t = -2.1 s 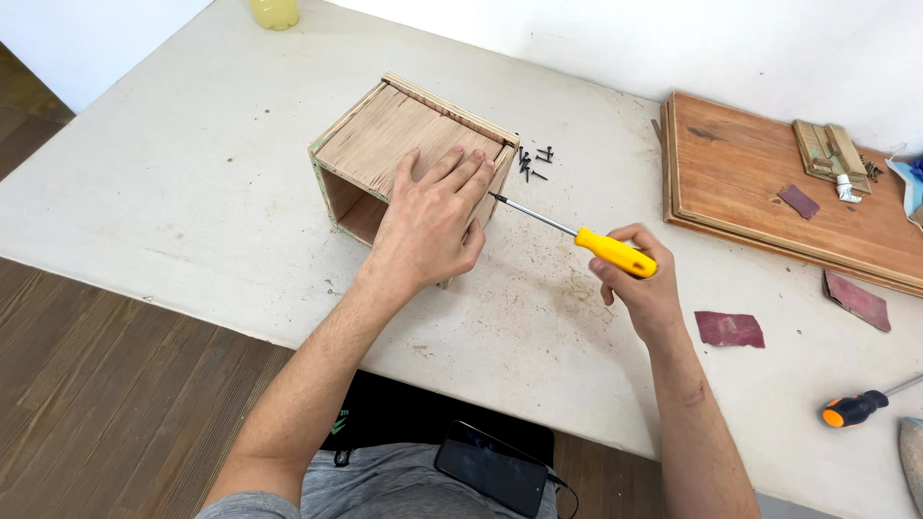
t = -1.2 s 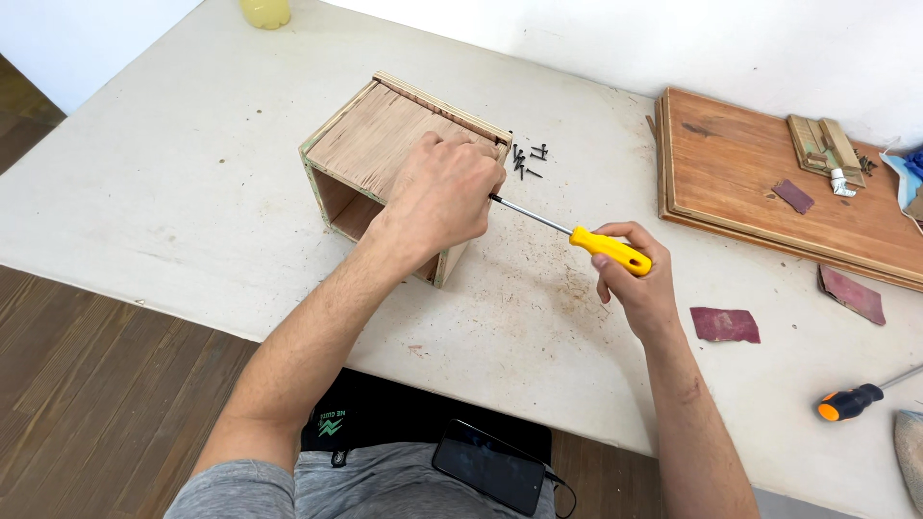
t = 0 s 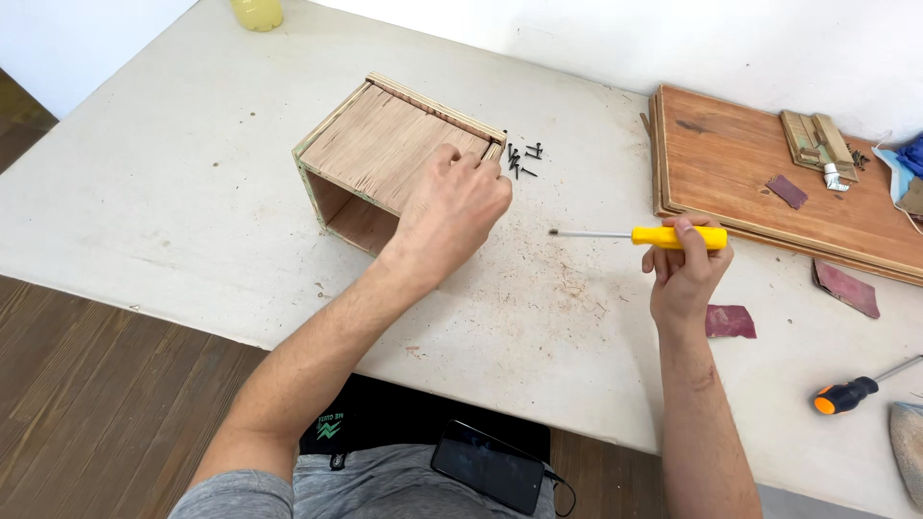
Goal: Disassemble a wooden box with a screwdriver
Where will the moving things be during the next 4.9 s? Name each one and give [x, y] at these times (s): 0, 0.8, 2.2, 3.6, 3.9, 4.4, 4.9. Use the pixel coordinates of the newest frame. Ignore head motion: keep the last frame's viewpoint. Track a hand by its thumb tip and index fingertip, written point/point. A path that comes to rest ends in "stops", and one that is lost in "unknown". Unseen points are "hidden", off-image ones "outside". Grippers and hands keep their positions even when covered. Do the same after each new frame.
yellow-handled screwdriver: [646, 235] [673, 218] [646, 223] [612, 233] [614, 227] [594, 230] [593, 237]
plywood box: [392, 176] [392, 176] [427, 183] [427, 159] [428, 180] [426, 189] [424, 192]
square plywood panel: hidden hidden [407, 232] [433, 119] [432, 140] stops
left hand: [466, 204]/[488, 199] [530, 218]/[542, 204] [358, 122]/[384, 121] [433, 51]/[426, 86] [438, 75]/[432, 120] [487, 129]/[448, 89] [500, 141]/[443, 90]
right hand: [684, 221]/[667, 218] [717, 212]/[700, 206] [688, 215]/[669, 211] [653, 234]/[638, 228] [657, 239]/[644, 226] [637, 244]/[624, 226] [626, 255]/[621, 236]

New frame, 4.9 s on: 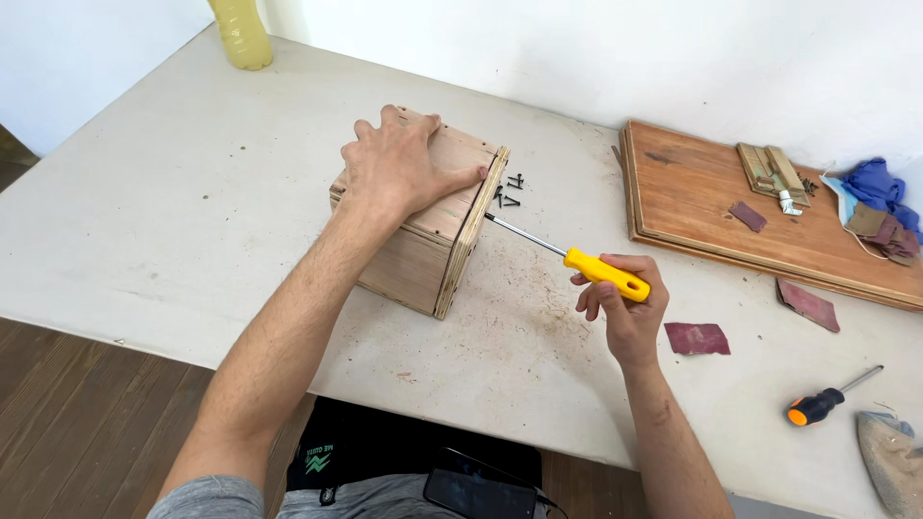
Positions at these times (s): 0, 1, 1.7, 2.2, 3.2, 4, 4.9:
yellow-handled screwdriver: [577, 259] [616, 253] [582, 257] [579, 261] stops
left hand: [488, 171]/[433, 125] [499, 176]/[490, 147] [495, 175]/[496, 149] [507, 169]/[501, 150] [494, 189]/[501, 168] [488, 192]/[501, 173] [486, 193]/[501, 172]
right hand: [608, 275]/[602, 258] [595, 243]/[588, 244] [610, 264]/[593, 249] [601, 272]/[583, 255] [599, 268]/[599, 265] [579, 290]/[583, 287] [597, 265]/[581, 294]

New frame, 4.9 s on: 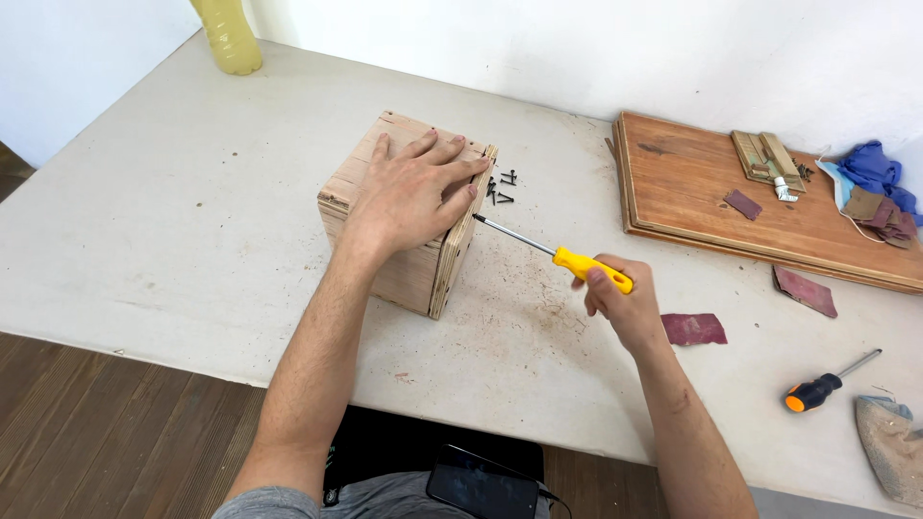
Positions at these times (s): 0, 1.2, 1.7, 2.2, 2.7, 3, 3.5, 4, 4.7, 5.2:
yellow-handled screwdriver: [565, 258] [568, 257] [566, 258] [569, 256] [572, 254] [572, 254] [573, 254] [570, 259] [646, 223] [653, 213]
left hand: [473, 190]/[488, 168] [474, 191]/[486, 169] [472, 189]/[486, 168] [474, 191]/[486, 168] [473, 190]/[487, 168] [474, 189]/[486, 167] [475, 190]/[487, 168] [485, 194]/[496, 180] [500, 219]/[502, 225] [510, 228]/[517, 204]
right hand: [587, 258]/[572, 288] [579, 264]/[580, 264] [588, 259]/[581, 272] [576, 271]/[582, 263] [581, 268]/[589, 255] [579, 271]/[589, 252] [588, 270]/[584, 268] [591, 269]/[574, 269] [673, 237]/[639, 252] [674, 221]/[641, 234]

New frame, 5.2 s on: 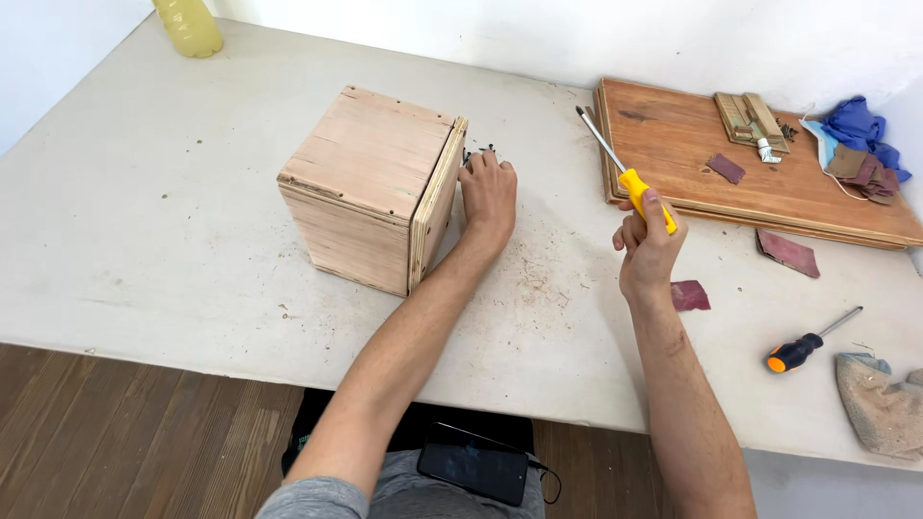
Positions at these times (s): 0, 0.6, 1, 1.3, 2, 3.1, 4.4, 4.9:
yellow-handled screwdriver: [630, 180] [556, 210] [549, 217] [550, 217] [538, 216] [544, 204] [537, 211] [531, 214]
square plywood panel: [366, 150] [363, 149] [359, 161] [347, 160] stops
left hand: [490, 202]/[495, 178] [432, 204]/[452, 137] [423, 215]/[453, 154] [433, 210]/[469, 152] [433, 204]/[460, 154] [433, 204]/[465, 151] [434, 203]/[463, 151] [433, 201]/[460, 143]
right hand: [652, 187]/[620, 202] [577, 214]/[561, 221] [570, 228]/[559, 231] [570, 227]/[559, 233] [545, 229]/[558, 228] [572, 208]/[563, 250] [570, 208]/[565, 250] [533, 236]/[542, 247]

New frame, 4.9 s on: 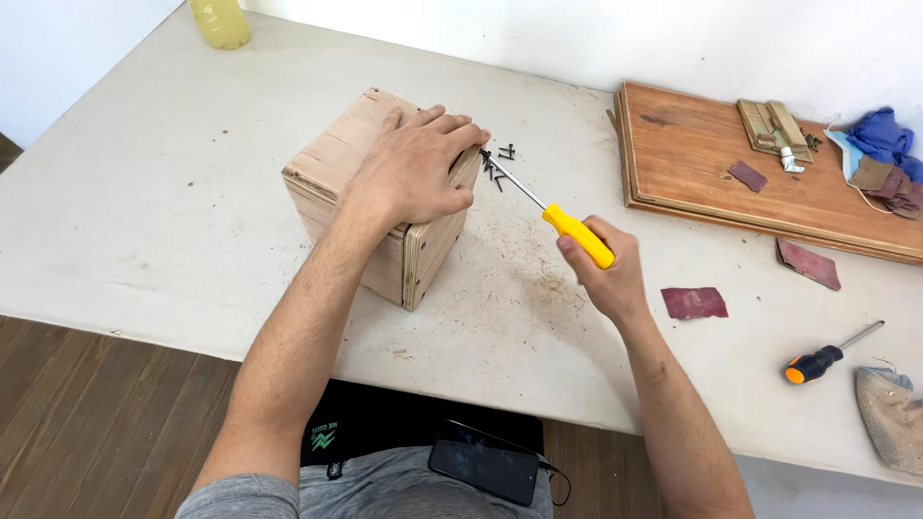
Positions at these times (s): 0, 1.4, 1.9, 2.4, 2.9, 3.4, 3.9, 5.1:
yellow-handled screwdriver: [554, 215] [568, 194] [569, 196] [566, 201] stops
right hand: [555, 236]/[563, 248] [598, 191]/[582, 232] [592, 202]/[584, 238] [591, 194]/[580, 235] [583, 207]/[587, 210] [577, 210]/[581, 222] [585, 205]/[581, 226] [570, 218]/[585, 206]

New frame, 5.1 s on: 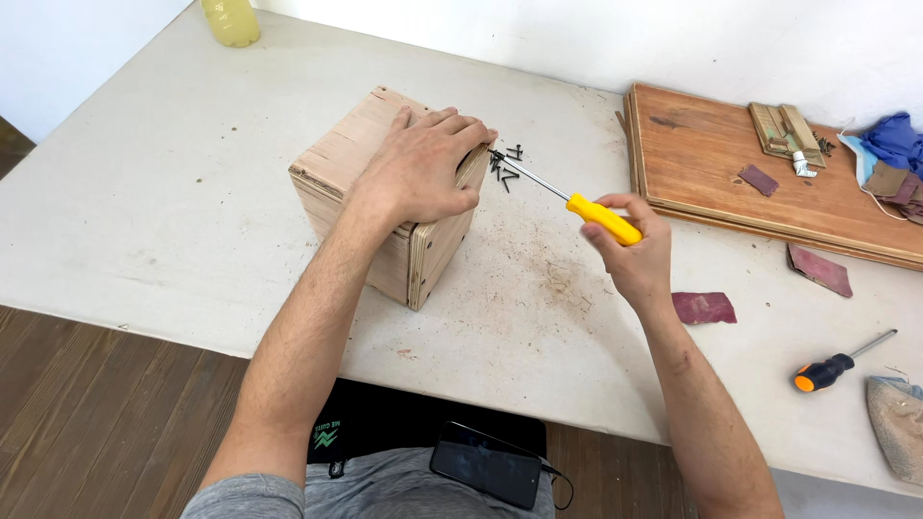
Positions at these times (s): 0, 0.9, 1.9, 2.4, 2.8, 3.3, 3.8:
yellow-handled screwdriver: [577, 205] [578, 204] [610, 210] [602, 216] [594, 221] [590, 216] [619, 236]
square plywood panel: [384, 153] [384, 153] [384, 153] [384, 153] [373, 150] [531, 145] [641, 183]
small black screw: [493, 151] [491, 150] hidden hidden [527, 187] stops
left hand: [465, 198]/[492, 144] [478, 166]/[494, 153] [508, 158]/[520, 174] [495, 103]/[471, 69] [376, 120]/[335, 132] [498, 130]/[457, 121] [517, 212]/[527, 174]
right hand: [577, 219]/[593, 207] [584, 221]/[620, 190] [616, 210]/[628, 206] [607, 220]/[615, 214] [597, 227]/[604, 214] [616, 263]/[575, 201] [679, 218]/[665, 216]

